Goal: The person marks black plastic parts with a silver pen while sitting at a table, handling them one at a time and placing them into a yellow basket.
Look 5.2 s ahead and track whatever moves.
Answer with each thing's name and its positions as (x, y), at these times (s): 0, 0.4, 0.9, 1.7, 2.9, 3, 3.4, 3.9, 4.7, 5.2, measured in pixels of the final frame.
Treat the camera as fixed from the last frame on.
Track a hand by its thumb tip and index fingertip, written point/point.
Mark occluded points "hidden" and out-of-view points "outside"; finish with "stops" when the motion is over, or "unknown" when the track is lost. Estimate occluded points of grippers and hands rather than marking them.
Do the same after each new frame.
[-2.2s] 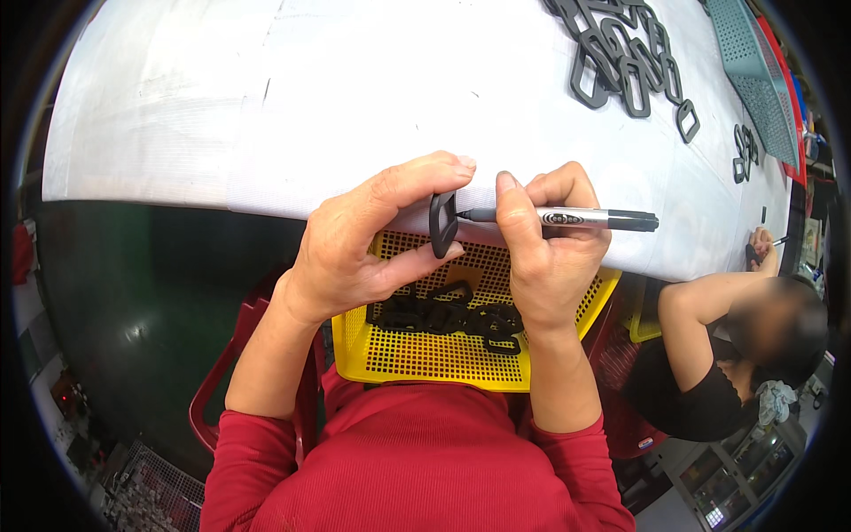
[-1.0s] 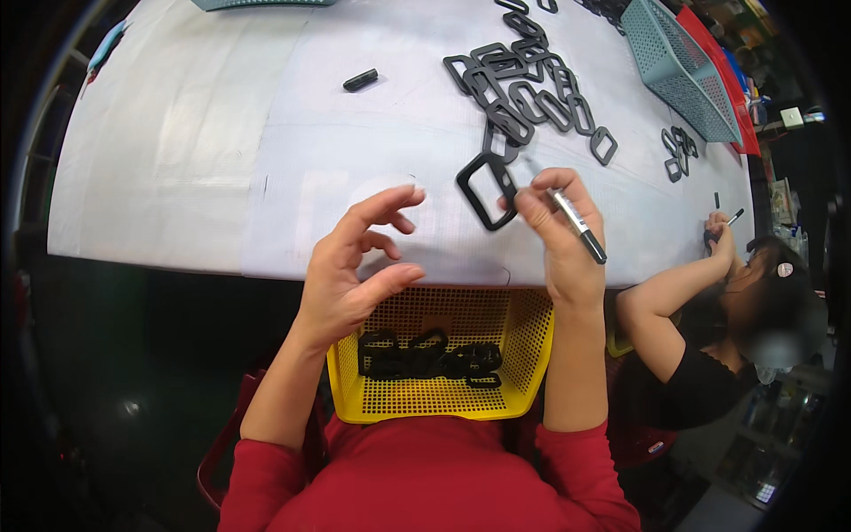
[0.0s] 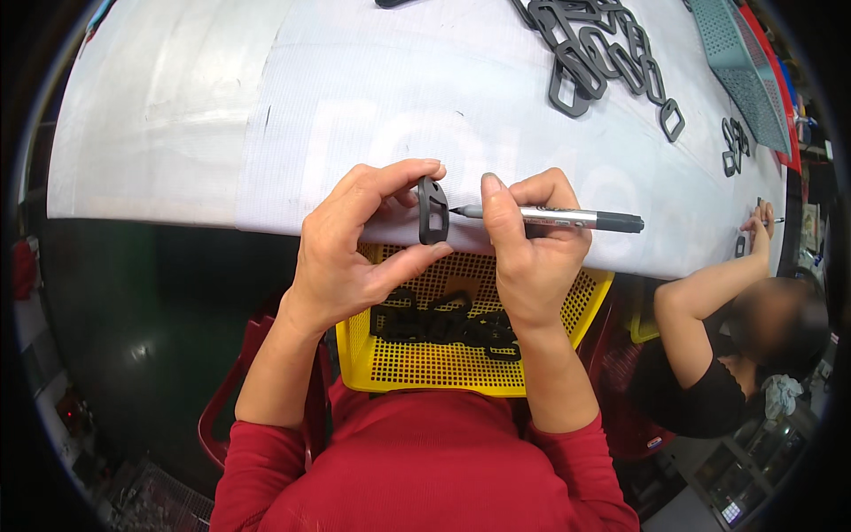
silver marker pen: (548, 217) (547, 216) (546, 217) (565, 214) (540, 211) (541, 211) (539, 211) (558, 236) (563, 217) (538, 225)
black plastic buckle: (432, 210) (433, 210) (435, 213) (440, 237) (423, 219) (425, 218) (424, 219) (454, 224) (427, 221) (427, 224)
left hand: (436, 246)/(434, 168) (435, 246)/(429, 167) (425, 245)/(426, 168) (428, 275)/(453, 192) (440, 257)/(421, 170) (442, 258)/(423, 170) (442, 258)/(423, 171) (446, 246)/(460, 179) (448, 263)/(434, 171) (452, 264)/(439, 174)
right hand: (487, 186)/(508, 216) (487, 183)/(508, 214) (483, 183)/(504, 214) (483, 215)/(493, 187) (477, 180)/(501, 210) (477, 180)/(501, 210) (474, 182)/(500, 211) (495, 206)/(511, 184) (513, 184)/(528, 208) (479, 199)/(501, 223)

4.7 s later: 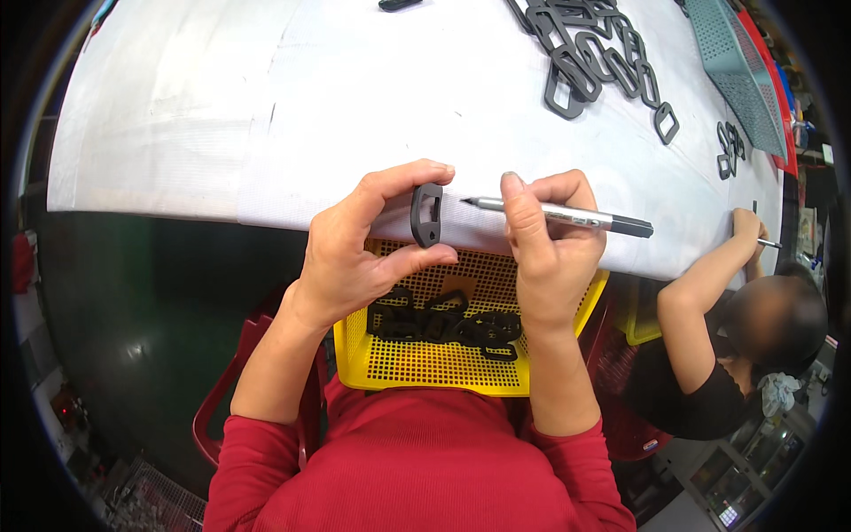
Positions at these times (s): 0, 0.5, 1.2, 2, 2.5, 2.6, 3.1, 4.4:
silver marker pen: (557, 214) (533, 222) (549, 220) (550, 213) (543, 217) (538, 216) (535, 216) (610, 187)
black plastic buckle: (425, 215) (431, 225) (430, 221) (452, 199) (431, 212) (432, 214) (436, 222) (449, 352)
black plastic buckle: (574, 73) (574, 73) (574, 73) (574, 73) (574, 73) (574, 73) (574, 73) (505, 177)
left hand: (446, 259)/(433, 168) (449, 260)/(438, 171) (448, 259)/(440, 164) (479, 257)/(460, 138) (439, 237)/(430, 168) (441, 238)/(431, 170) (442, 244)/(432, 177) (488, 256)/(472, 121)
right hand: (509, 181)/(524, 205) (476, 195)/(497, 220) (500, 190)/(512, 212) (507, 175)/(494, 148) (490, 183)/(509, 214) (486, 182)/(506, 213) (480, 184)/(501, 215) (550, 171)/(563, 145)

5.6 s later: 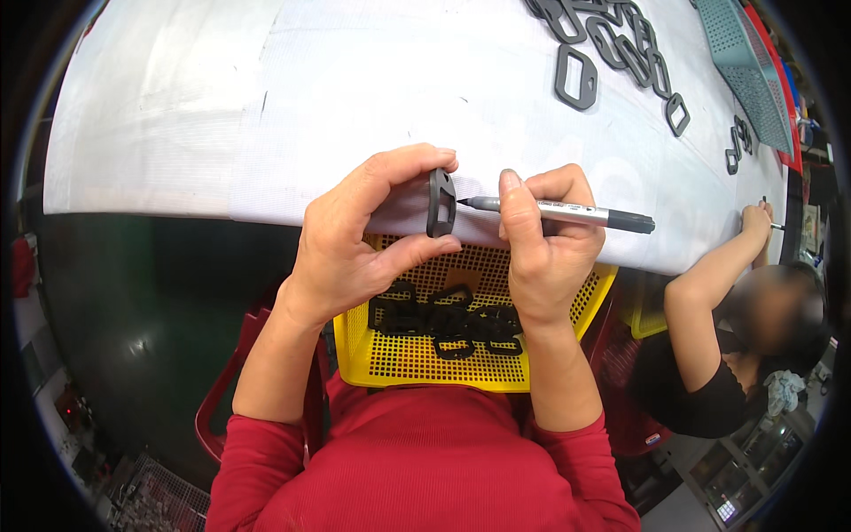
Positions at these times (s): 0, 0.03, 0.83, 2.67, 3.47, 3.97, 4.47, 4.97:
silver marker pen: (556, 211) (555, 212) (582, 205) hidden (574, 194) (572, 199) (540, 207) (540, 206)
black plastic buckle: (441, 203) (441, 204) (439, 202) (423, 204) (463, 198) (429, 207) (425, 214) (426, 215)
left hand: (441, 241)/(439, 155) (441, 242)/(439, 155) (445, 250)/(435, 137) (440, 246)/(423, 160) (471, 258)/(465, 136) (435, 247)/(434, 162) (440, 250)/(437, 165) (441, 250)/(439, 164)
right hand: (501, 181)/(519, 209) (501, 181)/(519, 209) (547, 179)/(551, 177) unknown

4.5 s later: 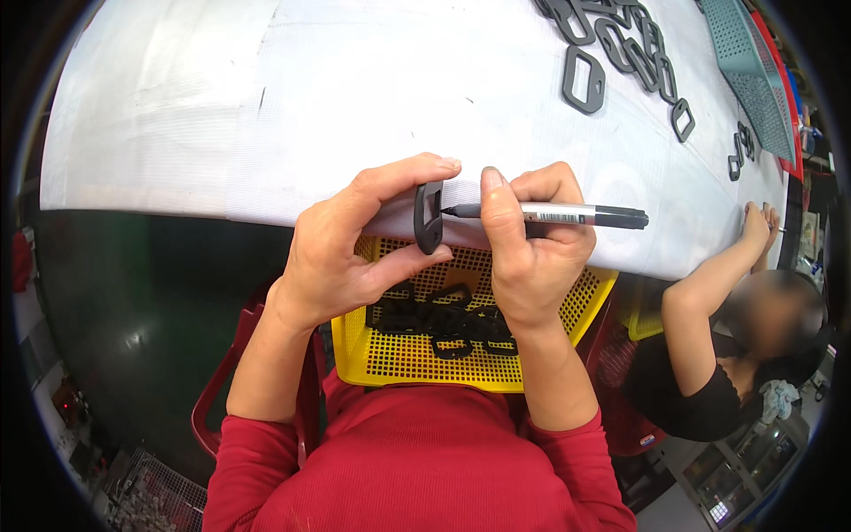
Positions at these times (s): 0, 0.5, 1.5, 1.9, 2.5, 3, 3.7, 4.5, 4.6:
silver marker pen: (545, 213) (545, 211) (627, 162) (587, 178) (570, 208) (558, 219) (589, 168) (613, 125) (586, 101)
black plastic buckle: (428, 217) (431, 219) (529, 137) (467, 135) (433, 201) (438, 220) (445, 224) hidden hidden
left hand: (442, 252)/(442, 167) (444, 252)/(444, 166) (465, 217)/(415, 15) (500, 229)/(461, 52) (449, 245)/(426, 161) (449, 249)/(432, 177) (448, 248)/(436, 176) (429, 281)/(441, 242) (425, 276)/(442, 247)
right hand: (487, 178)/(508, 213) (486, 177)/(507, 212) (606, 132)/(592, 95) (535, 127)/(520, 100) (517, 170)/(535, 200) (500, 186)/(525, 216) unknown

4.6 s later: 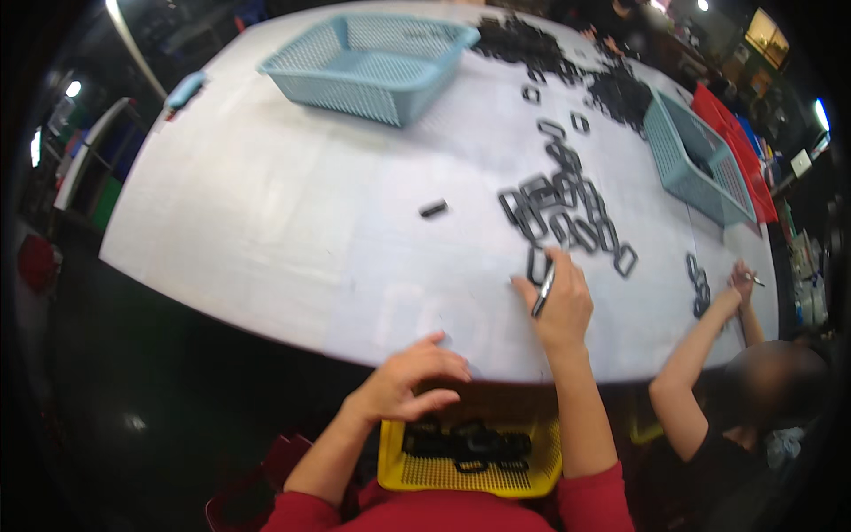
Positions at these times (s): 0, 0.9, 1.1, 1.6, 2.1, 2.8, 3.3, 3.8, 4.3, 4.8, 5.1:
silver marker pen: (545, 285) (536, 339) (554, 350) (527, 350) (525, 350) (508, 355) (517, 345) (530, 355) stops
black plastic buckle: (540, 266) (476, 346) (461, 353) (462, 354) (462, 356) (465, 365) (465, 348) (454, 355) stops
left hand: (452, 397)/(461, 380) (482, 376)/(473, 313) (464, 378)/(459, 323) (468, 379)/(458, 329) (465, 381)/(457, 332) (463, 385)/(468, 319) (473, 380)/(460, 315) (464, 376)/(450, 329) stops
right hand: (521, 281)/(550, 252) (510, 325)/(507, 314) (530, 336)/(525, 325) (498, 336)/(509, 351) (496, 337)/(507, 350) (480, 363)/(477, 343) (488, 331)/(482, 311) (501, 336)/(513, 353) (491, 334)/(501, 352) (490, 334)/(501, 352) (497, 338)/(505, 353)

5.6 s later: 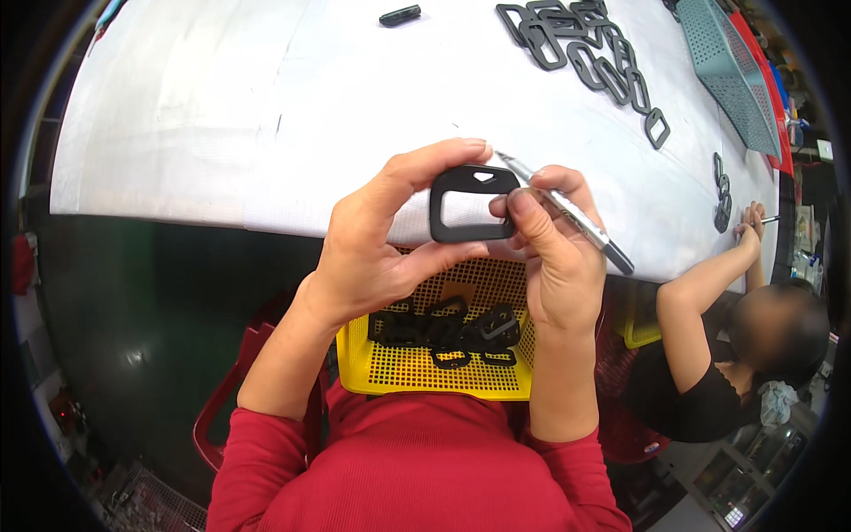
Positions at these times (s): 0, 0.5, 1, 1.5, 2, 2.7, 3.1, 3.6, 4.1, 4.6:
silver marker pen: (565, 209) (553, 213) (524, 224) (522, 223) (559, 214) (532, 207) (535, 219) (522, 218) (520, 218) (570, 214)
black plastic buckle: (475, 203) (426, 222) (426, 232) (427, 234) (442, 230) (424, 217) (419, 220) (420, 222) (421, 222) hidden
left hand: (477, 246)/(472, 150) (429, 249)/(429, 175) (423, 255)/(432, 181) (423, 255)/(434, 184) (428, 274)/(443, 176) (456, 264)/(432, 161) (433, 251)/(428, 178) (438, 254)/(428, 179) (438, 255)/(429, 181) (430, 281)/(436, 242)
right hand: (521, 196)/(536, 173) (519, 190)/(520, 198) (476, 199)/(493, 225) (474, 201)/(490, 223) (514, 211)/(528, 176) (482, 181)/(477, 152) (492, 190)/(505, 216) (473, 192)/(491, 217) (471, 195)/(490, 220) (568, 187)/(566, 210)

